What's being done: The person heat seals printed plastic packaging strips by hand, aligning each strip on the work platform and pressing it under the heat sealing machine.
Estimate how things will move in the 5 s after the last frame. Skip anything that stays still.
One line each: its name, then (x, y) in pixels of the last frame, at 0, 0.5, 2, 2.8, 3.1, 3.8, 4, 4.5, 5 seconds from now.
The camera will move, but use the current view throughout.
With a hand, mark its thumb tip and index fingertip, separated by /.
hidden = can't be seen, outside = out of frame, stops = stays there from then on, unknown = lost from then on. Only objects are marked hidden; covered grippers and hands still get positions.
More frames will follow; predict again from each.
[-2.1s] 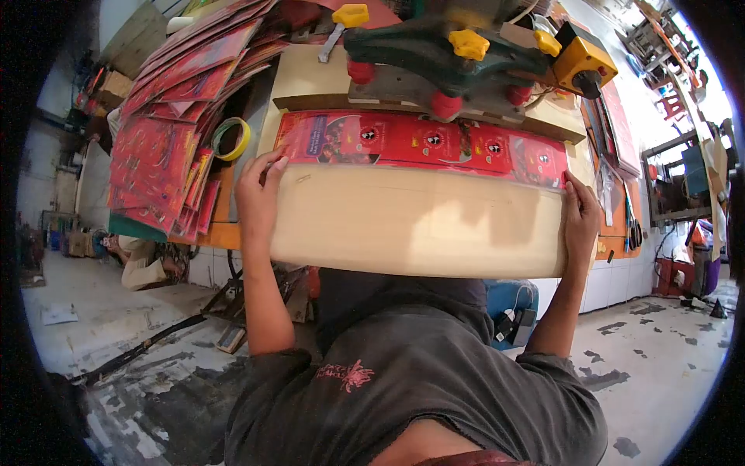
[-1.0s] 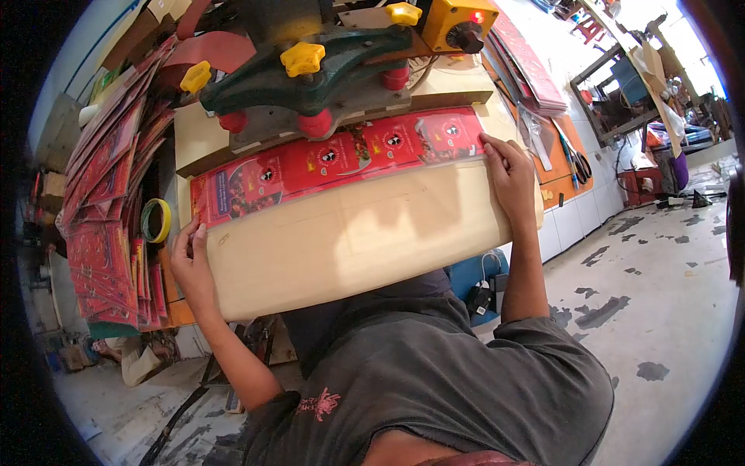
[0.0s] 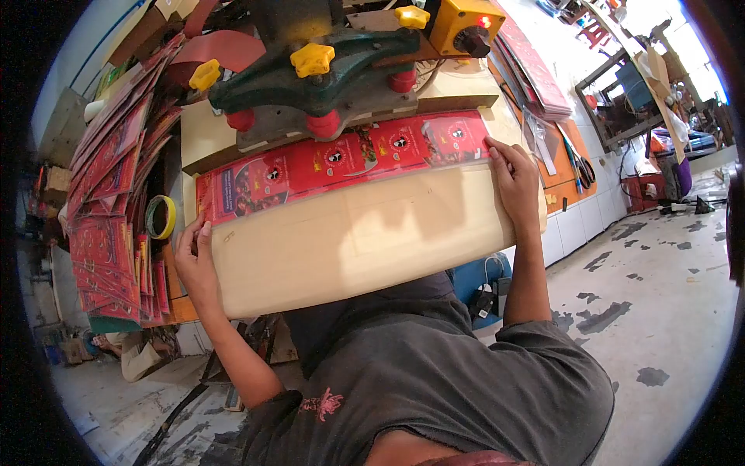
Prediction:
red printed plastic packaging strip: (345, 157) (343, 158) (336, 160) (328, 168) (333, 186) (351, 285) (344, 303) (340, 315) (338, 301)
thin clear plastic offcut: hidden hidden hidden hidden hidden hidden hidden (353, 217) (295, 246)
left hand: (206, 224)/(201, 219) (203, 226)/(198, 214) (202, 195)/(195, 187) (193, 202)/(186, 193) (192, 237)/(181, 226) (220, 281)/(215, 268) (317, 242)/(313, 216) (345, 227)/(345, 209) (266, 209)/(253, 203)
right hand: (494, 153)/(491, 140) (496, 153)/(491, 140) (483, 126)/(482, 116) (492, 126)/(503, 104) (501, 127)/(496, 119) (431, 212)/(422, 215) (402, 241)/(403, 244) (390, 251)/(396, 251) (403, 260)/(415, 258)

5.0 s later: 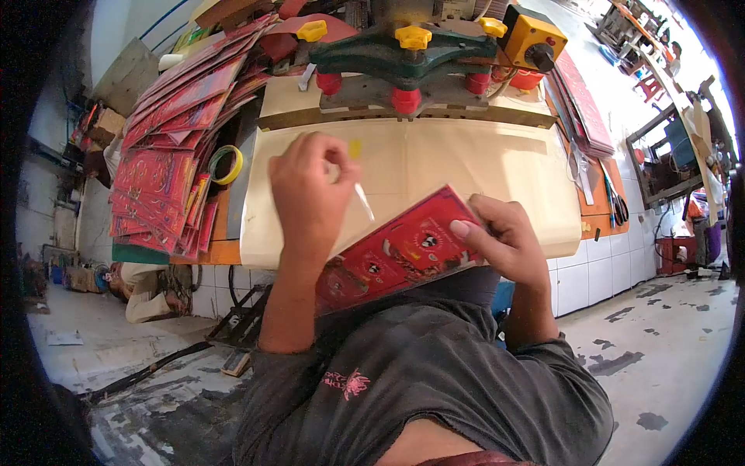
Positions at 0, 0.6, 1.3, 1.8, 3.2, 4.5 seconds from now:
red printed plastic packaging strip: (390, 256) (499, 229) (494, 234) (458, 218) (390, 207) (421, 189)
thin clear plastic offcut: (363, 200) (160, 280) hidden hidden hidden hidden
left hand: (346, 164)/(338, 153) (139, 282)/(135, 282) (188, 234)/(180, 230) (420, 252)/(416, 225) (215, 216)/(221, 202) (237, 177)/(246, 175)
right hand: (456, 227)/(465, 233) (643, 184)/(631, 171) (633, 180)/(620, 169) (567, 129)/(538, 122) (570, 177)/(554, 168) (558, 152)/(541, 152)

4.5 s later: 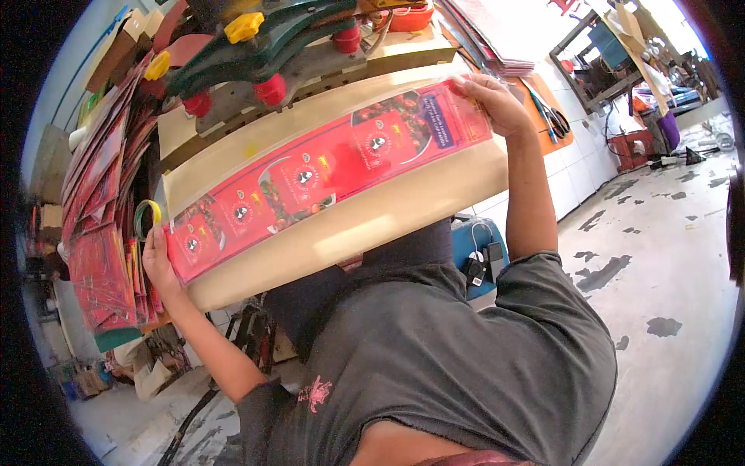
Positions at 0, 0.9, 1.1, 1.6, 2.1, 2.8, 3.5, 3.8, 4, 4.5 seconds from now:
red printed plastic packaging strip: (320, 172) (300, 190) (302, 195) (289, 159) (306, 163) (309, 157) (303, 132) (303, 133) (302, 132) (294, 140)
left hand: (157, 230)/(165, 223) (153, 234)/(163, 227) (157, 233)/(168, 231) (147, 234)/(153, 226) (147, 237)/(153, 228) (177, 236)/(179, 236) (178, 196)/(177, 189) stops
right hand: (460, 81)/(442, 88) (461, 92)/(446, 90) (463, 93)/(449, 94) (468, 81)/(452, 86) (468, 73)/(457, 76) (462, 108)/(462, 113) (440, 88)/(438, 83) stops

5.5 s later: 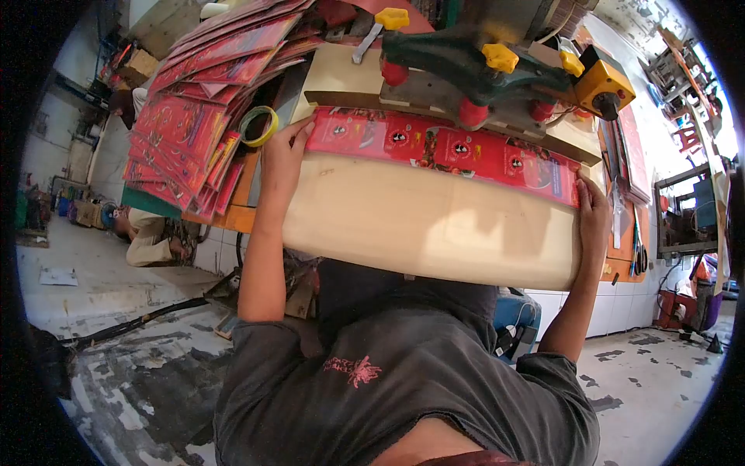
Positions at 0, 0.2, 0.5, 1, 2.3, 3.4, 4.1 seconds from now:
red printed plastic packaging strip: (452, 150) (451, 149) (452, 150) (450, 149) (471, 151) (470, 152) (449, 149)

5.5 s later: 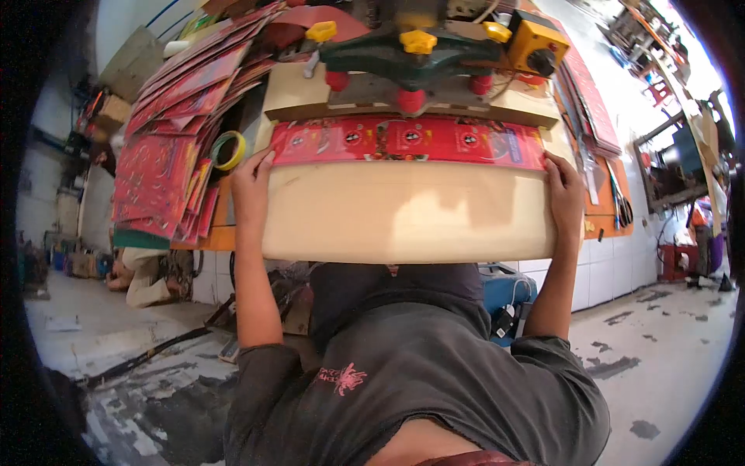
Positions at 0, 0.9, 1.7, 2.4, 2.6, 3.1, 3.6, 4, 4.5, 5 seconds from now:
left hand: (266, 156)/(266, 150) (272, 155)/(270, 150) (271, 154)/(269, 151) (272, 153)/(269, 148) (272, 153)/(269, 149) (271, 154)/(270, 150) (271, 155)/(270, 149) (273, 148)/(272, 142) (284, 138)/(278, 129) (284, 138)/(278, 130)
right hand: (551, 162)/(550, 156) (551, 163)/(548, 156) (550, 163)/(549, 155) (550, 161)/(548, 156) (550, 163)/(548, 157) (550, 162)/(549, 155) (551, 162)/(548, 157) (548, 156)/(546, 146) (538, 141)/(539, 134) (538, 140)/(539, 135)

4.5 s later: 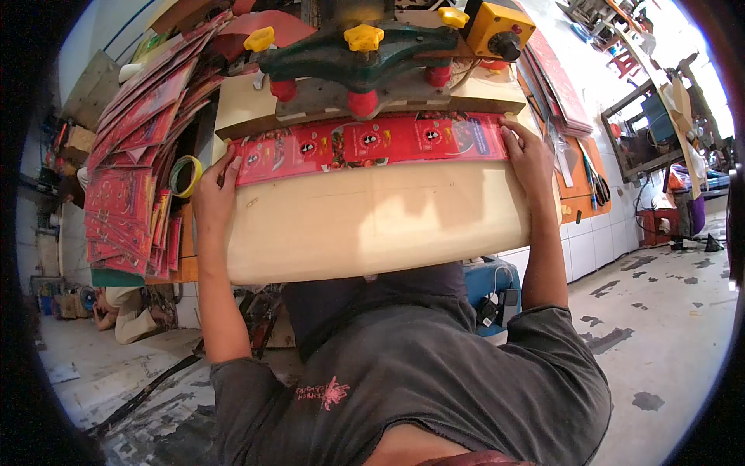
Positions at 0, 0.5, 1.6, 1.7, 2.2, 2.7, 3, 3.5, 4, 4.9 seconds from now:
red printed plastic packaging strip: (368, 140) (366, 141) (368, 141) (368, 141) (365, 148) (354, 149) (352, 153) (347, 155) (345, 151) (349, 155)
left hand: (237, 158)/(232, 148) (237, 159)/(231, 150) (236, 160)/(227, 152) (236, 160)/(227, 150) (232, 161)/(220, 153) (201, 167)/(197, 158) (191, 176)/(189, 162) (178, 184)/(169, 170) (171, 180)/(161, 167) (175, 178)/(187, 186)
right hand: (504, 129)/(505, 122) (504, 128)/(505, 122) (521, 128)/(516, 112) (523, 128)/(519, 111) (525, 134)/(521, 115) (529, 132)/(535, 110) (532, 133)/(539, 110) (517, 134)/(508, 134) (527, 134)/(521, 139) (522, 138)/(521, 127)

